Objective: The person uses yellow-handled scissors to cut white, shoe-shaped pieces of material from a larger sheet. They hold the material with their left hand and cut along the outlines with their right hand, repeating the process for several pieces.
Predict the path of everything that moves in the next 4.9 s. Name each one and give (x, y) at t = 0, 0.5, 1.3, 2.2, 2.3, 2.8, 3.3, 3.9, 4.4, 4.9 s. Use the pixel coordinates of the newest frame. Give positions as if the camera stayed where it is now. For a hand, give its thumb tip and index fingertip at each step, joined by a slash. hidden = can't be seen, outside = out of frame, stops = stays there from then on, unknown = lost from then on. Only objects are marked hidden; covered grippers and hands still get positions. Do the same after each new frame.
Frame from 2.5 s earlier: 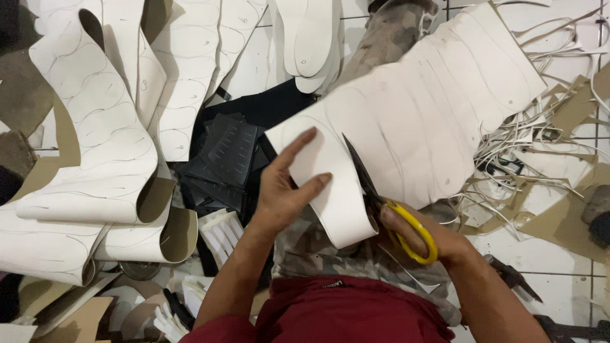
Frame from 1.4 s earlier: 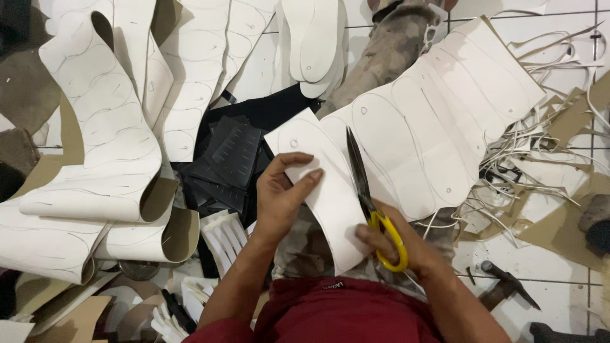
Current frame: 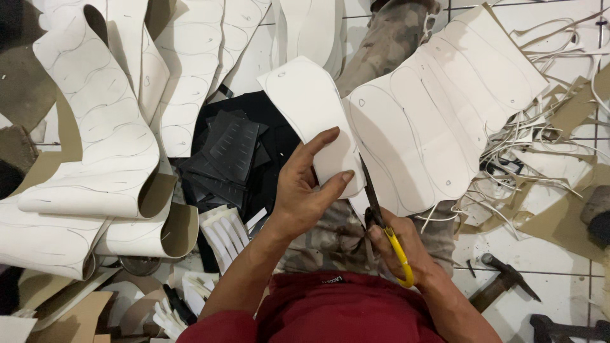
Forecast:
yellow-handled scissors: (379, 219) (380, 217) (382, 215) (389, 208) (390, 207) (388, 207) (388, 206) (389, 205) (396, 194) (400, 191)
white shoe-shaped insole piece: (319, 129) (311, 118) (326, 135) (352, 168) (352, 167) (344, 168) (348, 173) (343, 177) (351, 190) (351, 193)
left hand: (349, 174)/(334, 134) (343, 173)/(332, 132) (343, 172)/(332, 126) (359, 185)/(350, 137) (361, 187)/(355, 141) (352, 187)/(349, 143) (358, 183)/(347, 141) (354, 187)/(345, 142) (361, 200)/(366, 160) (360, 204)/(373, 169)
right hand: (371, 228)/(378, 236) (366, 229)/(365, 224) (364, 228)/(360, 219) (370, 239)/(365, 198) (376, 224)/(364, 195) (383, 215)/(376, 216) (372, 217)/(365, 194) (386, 214)/(380, 224) (395, 203)/(382, 212) (395, 197)/(381, 202)

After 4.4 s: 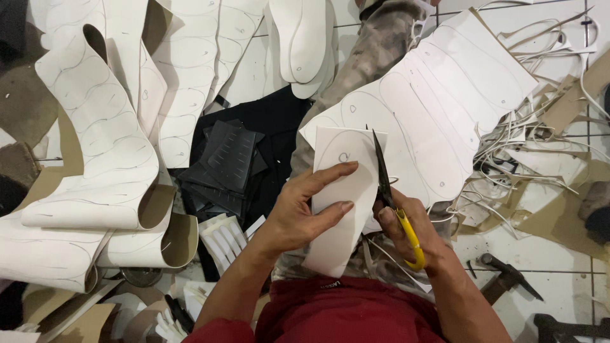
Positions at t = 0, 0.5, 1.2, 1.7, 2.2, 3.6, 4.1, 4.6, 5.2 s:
yellow-handled scissors: (389, 198) (391, 195) (396, 199) (400, 206) (390, 197) (408, 200) (385, 196) (395, 197) (395, 202)
white shoe-shaped insole piece: (341, 195) (341, 198) (323, 204) (310, 206) (335, 143) (302, 138) (330, 115) (330, 110) (325, 102)
left hand: (352, 205)/(354, 166) (351, 209)/(361, 175) (330, 208)/(351, 178) (311, 208)/(339, 171) (346, 177)/(346, 148) (360, 168)/(362, 166) (364, 152)/(311, 113) (368, 166)/(345, 127) (354, 168)/(340, 128)
right hand: (387, 207)/(376, 216) (386, 200)/(373, 206) (395, 213)/(393, 221) (401, 217)/(402, 225) (379, 207)/(373, 223) (402, 209)/(393, 220) (381, 205)/(369, 217) (391, 207)/(376, 218) (393, 213)/(389, 224)

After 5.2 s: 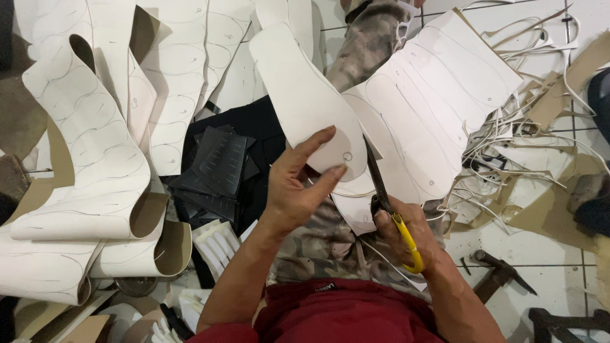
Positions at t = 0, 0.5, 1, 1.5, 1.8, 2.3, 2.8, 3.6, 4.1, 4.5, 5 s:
yellow-handled scissors: (385, 202) (379, 202) (382, 203) (381, 204) (382, 205) (388, 206) (396, 221) (377, 174) (377, 176) (391, 194) (388, 190)
white shoe-shaped insole piece: (310, 105) (315, 116) (314, 118) (329, 133) (328, 136) (344, 164) (347, 174) (363, 193) (362, 193) (370, 207) (363, 209)
left hand: (341, 170)/(326, 131) (342, 168)/(325, 126) (335, 171)/(322, 129) (341, 174)/(331, 130) (336, 171)/(329, 131) (344, 176)/(338, 131) (347, 179)/(334, 133) (347, 171)/(337, 134) (350, 176)/(342, 136) (359, 191)/(355, 152) (359, 185)/(355, 152)
right hand: (384, 213)/(380, 224) (373, 211)/(363, 214) (379, 214)/(380, 226) (369, 220)/(375, 212) (374, 217)/(377, 220) (376, 222)/(360, 211) (372, 236)/(375, 232) (366, 234)/(361, 218) (368, 215)/(366, 206) (373, 207)/(368, 203) (373, 203)/(372, 195)

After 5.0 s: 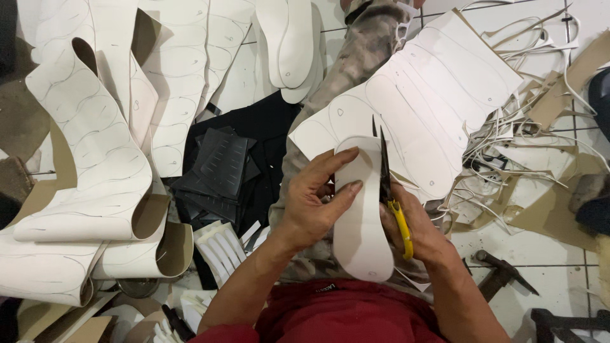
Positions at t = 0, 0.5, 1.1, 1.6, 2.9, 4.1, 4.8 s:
white shoe-shaped insole piece: (362, 210) (349, 209) (326, 215) (317, 195) (288, 195) (282, 155) (288, 137)
left hand: (359, 185)/(354, 152) (353, 189)/(352, 156) (334, 192)/(342, 158) (310, 156)/(324, 121) (345, 157)/(358, 169) (365, 165)/(358, 151) (352, 164)/(350, 153)
right hand: (373, 203)/(372, 195) (380, 201)/(377, 205) (384, 210)/(392, 213) (383, 203)/(386, 211) (378, 200)/(369, 208) (372, 201)/(365, 198) (380, 205)/(379, 212)

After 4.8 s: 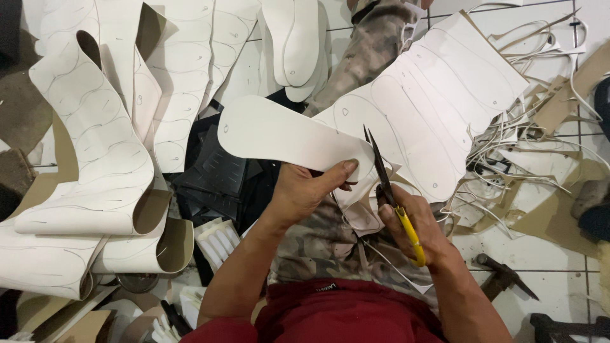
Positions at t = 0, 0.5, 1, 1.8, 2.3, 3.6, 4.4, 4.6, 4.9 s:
yellow-handled scissors: (391, 196) (389, 198) (391, 200) (391, 204) (387, 203) (448, 175) (442, 176) (442, 180) (443, 187)
white shoe-shaped insole piece: (294, 136) (290, 132) (293, 134) (290, 132) (291, 133) (255, 110) (276, 29) stops
white sheet with traced insole outlines: (424, 111) (424, 111) (424, 111) (424, 111) (424, 111) (424, 111) (424, 111) (424, 111) (431, 127)
left hand: (358, 165)/(356, 154) (349, 167)/(347, 153) (349, 175)/(350, 152) (339, 183)/(344, 153) (339, 184)/(343, 157) (291, 155)/(271, 120) (284, 136)/(282, 128) (299, 168)/(289, 148) (364, 193)/(344, 157)
right hand: (384, 206)/(382, 214) (383, 212)/(386, 217) (385, 213)/(388, 216) (386, 218)/(394, 223) (380, 224)/(387, 221) (440, 177)/(422, 193) (436, 178)/(420, 193) (431, 180)/(417, 196) (424, 186)/(415, 200)

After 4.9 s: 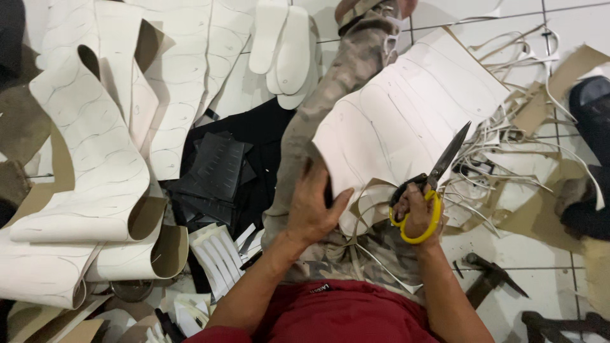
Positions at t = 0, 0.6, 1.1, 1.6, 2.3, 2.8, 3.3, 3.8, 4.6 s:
yellow-handled scissors: (429, 185) (449, 193) (446, 202) (438, 196) (426, 194) (376, 251) (367, 230) (364, 231) (356, 213)
white sheet with traced insole outlines: (405, 119) (392, 105) (386, 112) (388, 112) (386, 114) (381, 107) (379, 115) (375, 127) (365, 133)
thin curved white offcut strip: (362, 205) (362, 205) (399, 228) (383, 212) (383, 212) (383, 212) (383, 212) (383, 212) hidden
left hand: (353, 190)/(334, 156) (328, 141)/(307, 108) (374, 224)/(380, 207) (315, 182)/(294, 155) (324, 152)/(306, 129) (320, 148)/(300, 112) (326, 173)/(313, 140) (325, 176)/(312, 142) (317, 187)/(302, 148)
right hand: (411, 184)/(404, 198) (423, 192)/(417, 203) (431, 199)/(421, 205) (418, 195)/(414, 205) (400, 196)/(406, 202) (379, 261)/(366, 266) (365, 237)/(354, 252) (361, 246)/(357, 259) (363, 224)/(356, 251)

